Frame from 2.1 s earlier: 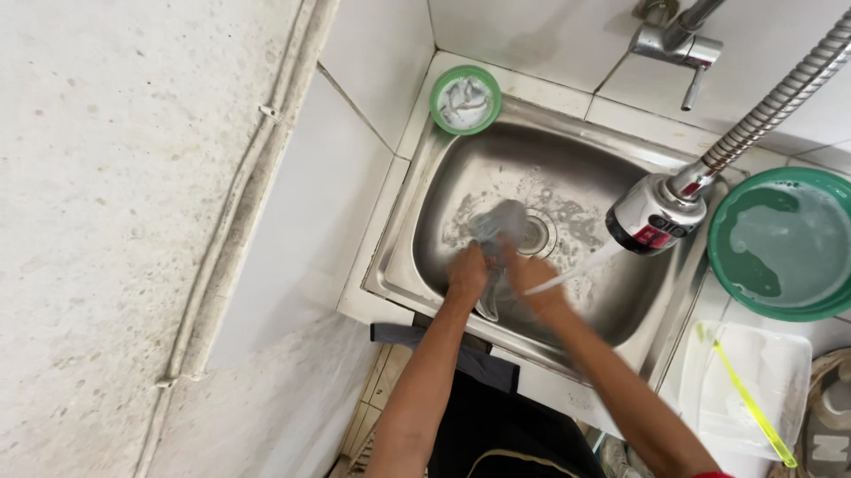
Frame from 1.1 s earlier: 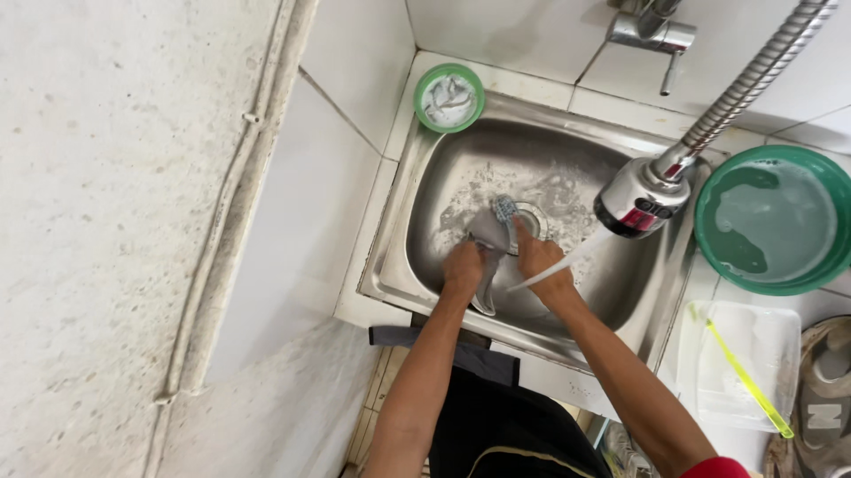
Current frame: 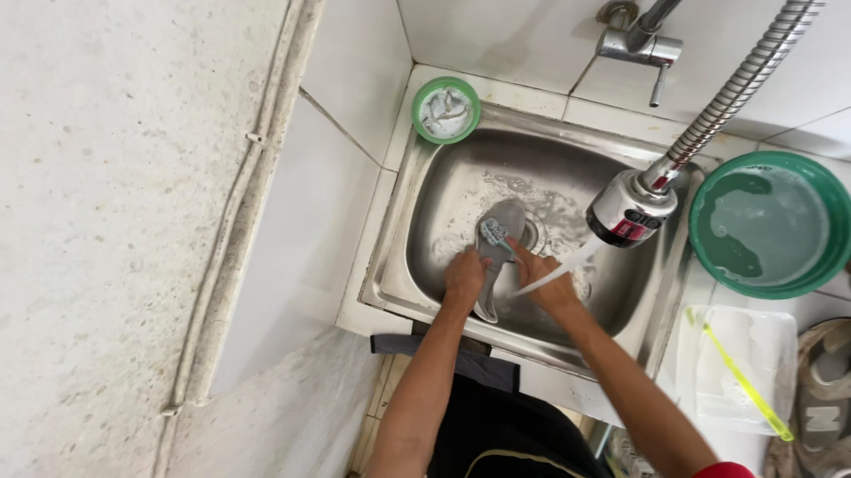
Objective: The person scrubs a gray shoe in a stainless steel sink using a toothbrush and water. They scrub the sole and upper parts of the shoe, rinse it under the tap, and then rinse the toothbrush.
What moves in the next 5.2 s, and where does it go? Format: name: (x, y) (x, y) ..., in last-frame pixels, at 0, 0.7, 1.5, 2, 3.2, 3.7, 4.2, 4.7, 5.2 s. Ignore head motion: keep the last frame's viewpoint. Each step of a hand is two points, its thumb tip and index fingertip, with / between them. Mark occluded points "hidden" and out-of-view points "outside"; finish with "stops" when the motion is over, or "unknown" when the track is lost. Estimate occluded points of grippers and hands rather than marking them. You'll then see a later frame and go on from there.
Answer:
gray and white shoe insole: (495, 255) (494, 258) (520, 293) (503, 262) (519, 264) (513, 240) (489, 261) stops
teal scrubbing brush: (507, 246) (519, 250) (564, 300) (581, 291) (578, 195) (561, 196) (515, 265) (519, 218) (517, 246)
left hand: (496, 262)/(473, 255) (498, 263)/(475, 257) (524, 279)/(524, 286) (509, 257)/(498, 255) (490, 293)/(467, 292) (538, 255)/(510, 258) (494, 283)/(479, 283) (495, 278)/(485, 284) (484, 279)/(477, 286)
right hand: (514, 264)/(506, 248) (522, 278)/(517, 267) (542, 315)/(537, 279) (532, 296)/(552, 292) (522, 246)/(534, 244) (509, 224)/(532, 217) (532, 293)/(518, 274) (522, 237)/(506, 209) (519, 287)/(511, 275)

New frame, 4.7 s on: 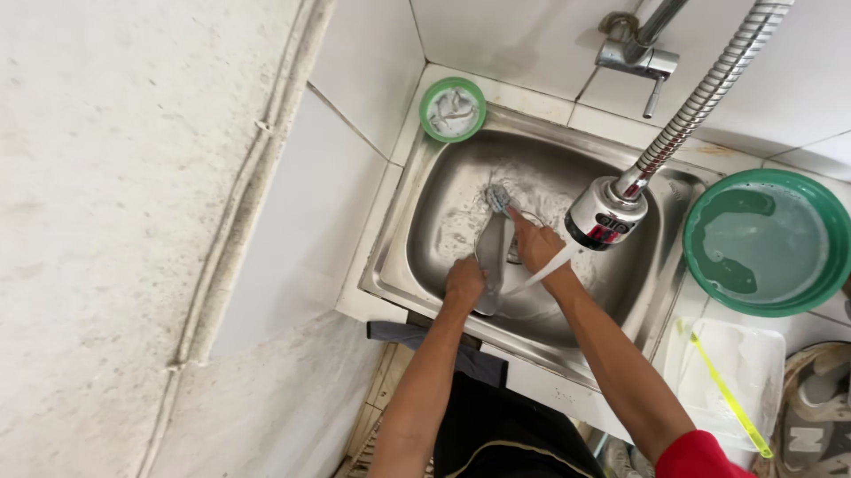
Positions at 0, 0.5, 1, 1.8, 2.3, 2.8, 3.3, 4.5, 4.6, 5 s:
gray and white shoe insole: (492, 262) (491, 255) (498, 294) (530, 273) (513, 285) (524, 288) (541, 279) (480, 244) (466, 224) (438, 222)
teal scrubbing brush: (507, 211) (500, 239) (552, 267) stops
left hand: (491, 271)/(481, 276) (480, 272)/(474, 278) (481, 256)/(498, 261) (547, 297)/(551, 304) (523, 247)/(535, 250) (547, 297)/(556, 288) (550, 254)/(546, 293) (430, 170)/(451, 216) (405, 178)/(450, 206) (456, 212)/(470, 220)
right hand: (518, 232)/(504, 204) (511, 280)/(505, 268) (484, 253)/(488, 260) (536, 279)/(529, 284) (523, 238)/(501, 251) (497, 295)/(499, 276) (494, 302)/(502, 292) (447, 275)/(477, 248) (456, 256)/(467, 243) (425, 278)/(459, 230)

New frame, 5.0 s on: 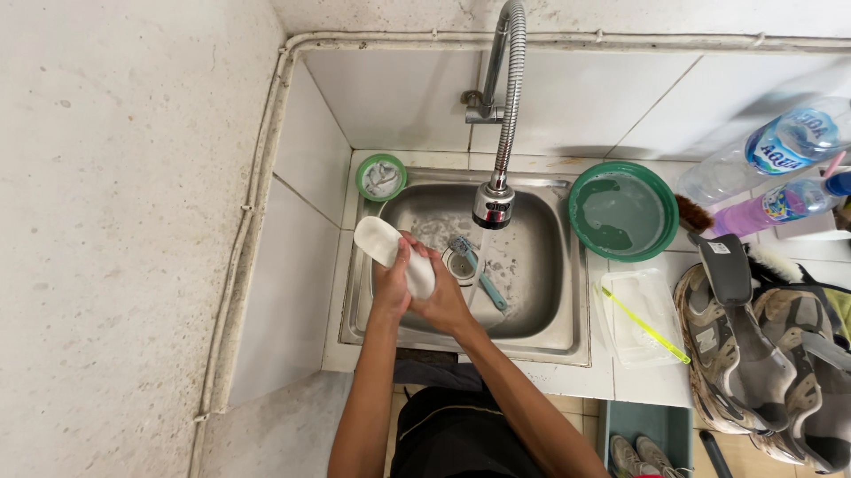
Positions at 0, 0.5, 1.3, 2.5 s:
left hand: (407, 244)/(420, 249) (417, 288)/(419, 241) (354, 282)/(387, 280) (405, 263)/(406, 249)
right hand: (397, 303)/(414, 262) (418, 295)/(420, 279) (420, 318)/(435, 298) (460, 282)/(450, 283)

